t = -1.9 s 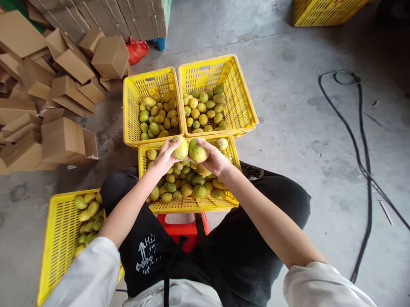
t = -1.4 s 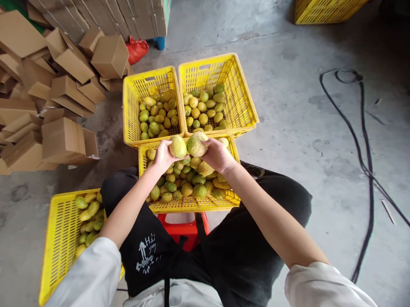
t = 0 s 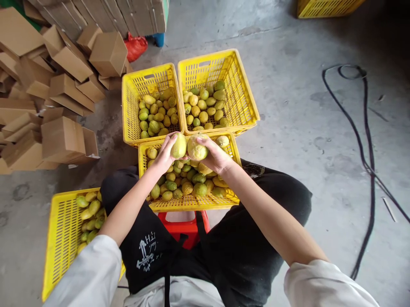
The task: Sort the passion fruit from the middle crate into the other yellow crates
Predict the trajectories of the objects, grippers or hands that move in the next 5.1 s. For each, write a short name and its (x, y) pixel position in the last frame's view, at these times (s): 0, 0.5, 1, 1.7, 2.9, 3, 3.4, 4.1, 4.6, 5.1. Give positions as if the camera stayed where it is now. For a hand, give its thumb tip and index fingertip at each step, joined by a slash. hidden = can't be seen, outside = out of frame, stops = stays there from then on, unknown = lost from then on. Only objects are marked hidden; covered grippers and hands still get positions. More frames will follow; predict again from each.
left hand: (176, 136)/(179, 134) (176, 136)/(173, 132) (174, 138)/(179, 133) (185, 144)/(179, 138) (178, 141)/(180, 135) (174, 140)/(178, 134) (186, 145)/(183, 138) (175, 142)/(176, 137) (184, 141)/(184, 141) (177, 139)/(177, 140)
right hand: (196, 138)/(196, 137) (203, 135)/(200, 133) (196, 138)/(195, 137) (199, 135)/(200, 135) (195, 139)/(195, 136) (201, 134)/(195, 135) (199, 136)/(197, 134) (203, 133)/(198, 131) (195, 138)/(197, 137) (203, 133)/(198, 134)

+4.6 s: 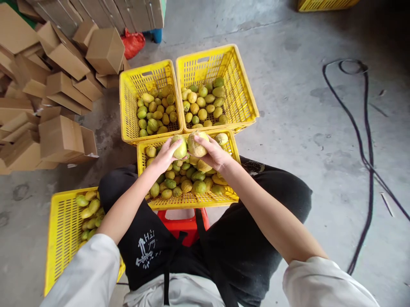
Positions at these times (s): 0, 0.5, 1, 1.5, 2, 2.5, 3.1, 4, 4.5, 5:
small yellow-green fruit: (179, 147) (178, 145) (181, 148) (178, 142) (181, 146) (176, 141) (179, 145) (163, 118) (153, 127) (153, 127)
large green and yellow fruit: (198, 144) (196, 140) (199, 144) (199, 137) (200, 143) (197, 138) (198, 144) (174, 173) (200, 139) (203, 88)
left hand: (182, 139)/(182, 138) (176, 137)/(176, 137) (187, 145)/(179, 139) (177, 135)/(176, 135) (183, 138)/(180, 138) (172, 136)/(174, 133) (179, 136)/(179, 137) (180, 169)/(178, 165) (184, 134)/(197, 139) (168, 128)/(191, 127)
right hand: (193, 136)/(196, 135) (201, 131)/(196, 131) (193, 138)/(196, 134) (201, 129)/(197, 129) (196, 132)/(195, 134) (201, 131)/(196, 130) (197, 131)/(197, 134) (201, 120)/(192, 121) (217, 134)/(218, 131) (215, 138)/(214, 135)

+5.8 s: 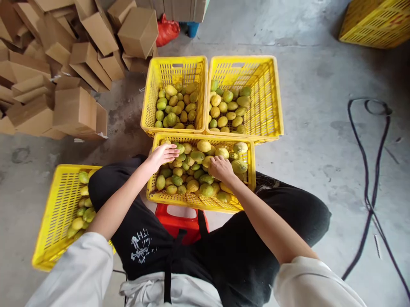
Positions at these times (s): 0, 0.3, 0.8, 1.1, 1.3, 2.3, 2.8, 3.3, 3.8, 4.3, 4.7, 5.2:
round yellow fruit: hidden hidden hidden hidden hidden (179, 159) (174, 159) (175, 164) (173, 165) (188, 145) (190, 132) (200, 133)
ridged oblong yellow-green fruit: hidden hidden hidden hidden hidden hidden hidden (202, 159) (202, 160) (220, 145) (280, 137) (240, 133)
left hand: (171, 144)/(177, 147) (171, 145)/(175, 147) (175, 152)/(177, 153) (179, 156)/(181, 158) (181, 157)/(182, 159) (184, 168)/(179, 153) (179, 154)/(177, 156) (177, 153)/(179, 160) (174, 148)/(183, 162) (186, 124)/(201, 139) (185, 113)/(202, 122) (194, 115)/(211, 123)
right hand: (210, 166)/(211, 161) (208, 168)/(208, 156) (201, 168)/(203, 159) (195, 173)/(197, 162) (193, 174)/(193, 163) (187, 149)/(181, 158) unknown

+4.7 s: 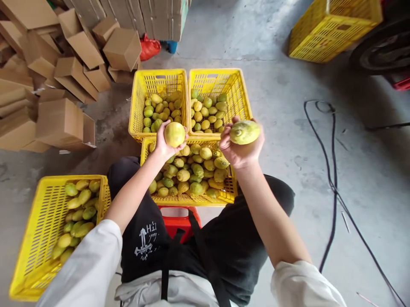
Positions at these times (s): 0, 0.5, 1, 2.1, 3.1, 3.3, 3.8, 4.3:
round yellow fruit: (174, 134) (182, 134) (183, 139) (186, 137) (186, 135) (184, 132) (185, 134) (187, 134)
ridged oblong yellow-green fruit: (245, 132) (216, 132) (210, 135) (215, 138) (215, 133) (217, 130) (216, 131) (221, 130)
left hand: (168, 118)/(183, 124) (176, 119)/(191, 125) (182, 126)/(190, 129) (184, 120)/(195, 128) (181, 119)/(193, 124) (175, 117)/(192, 120) (177, 118)/(194, 122) (179, 118)/(192, 119)
right hand: (247, 122)/(235, 121) (225, 129)/(221, 121) (218, 125)/(215, 122) (219, 122)/(211, 123) (223, 120)/(212, 121) (225, 121)/(216, 118) (222, 119)/(213, 117) (229, 116)/(217, 117)

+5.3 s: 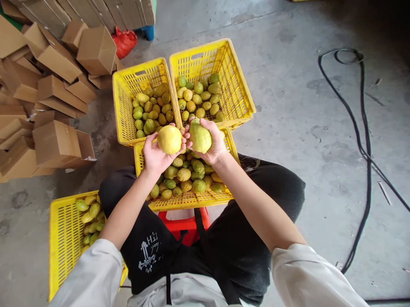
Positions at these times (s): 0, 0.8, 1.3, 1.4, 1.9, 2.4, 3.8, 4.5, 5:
round yellow fruit: (169, 139) (167, 140) (165, 136) (165, 133) (169, 139) (168, 136) (175, 144) (171, 160) (169, 163)
ridged oblong yellow-green fruit: (200, 136) (194, 138) (193, 132) (193, 130) (194, 135) (196, 131) (200, 140) (193, 156) (193, 160)
left hand: (156, 127)/(172, 124) (156, 125)/(169, 123) (153, 127)/(168, 121) (152, 126)/(168, 120) (157, 125)/(172, 123) (155, 123)/(171, 120) (169, 138)/(175, 134) (166, 154)/(178, 145) (161, 157)/(173, 152)
right hand: (199, 117)/(192, 120) (192, 123)/(185, 119) (201, 115)/(186, 116) (199, 115)/(186, 116) (194, 121)/(189, 121) (198, 116)/(184, 119) (208, 132)/(196, 130) (192, 146)/(187, 145) (197, 155)/(190, 149)

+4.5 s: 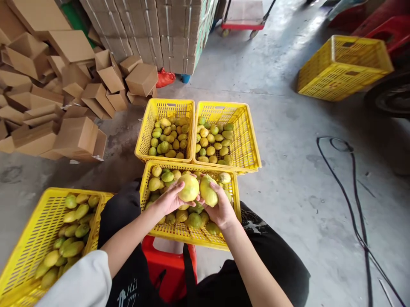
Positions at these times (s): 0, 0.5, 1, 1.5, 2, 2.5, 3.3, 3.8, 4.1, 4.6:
round yellow fruit: (188, 188) (184, 190) (159, 223) (156, 241) (156, 233) (161, 236) (162, 237) (163, 234) (163, 244) (161, 233)
ridged oblong yellow-green fruit: (208, 191) (208, 195) (193, 236) (196, 262) (188, 244) (186, 243) (190, 251) (188, 247) (187, 253) (189, 245)
left hand: (187, 182)/(196, 176) (180, 183)/(191, 181) (151, 218)/(164, 209) (151, 236)/(160, 228) (150, 228)/(161, 219) (153, 228)/(165, 222) (156, 234)/(163, 221) (155, 230)/(165, 219) (160, 240)/(165, 226) (153, 227)/(163, 219)
right hand: (210, 182)/(204, 179) (214, 192)/(207, 184) (203, 234)/(195, 221) (194, 265)/(198, 245) (198, 247)/(191, 233) (199, 248)/(194, 230) (194, 253)/(192, 235) (197, 243)/(190, 232) (193, 247)/(187, 235) (198, 245)/(190, 235)

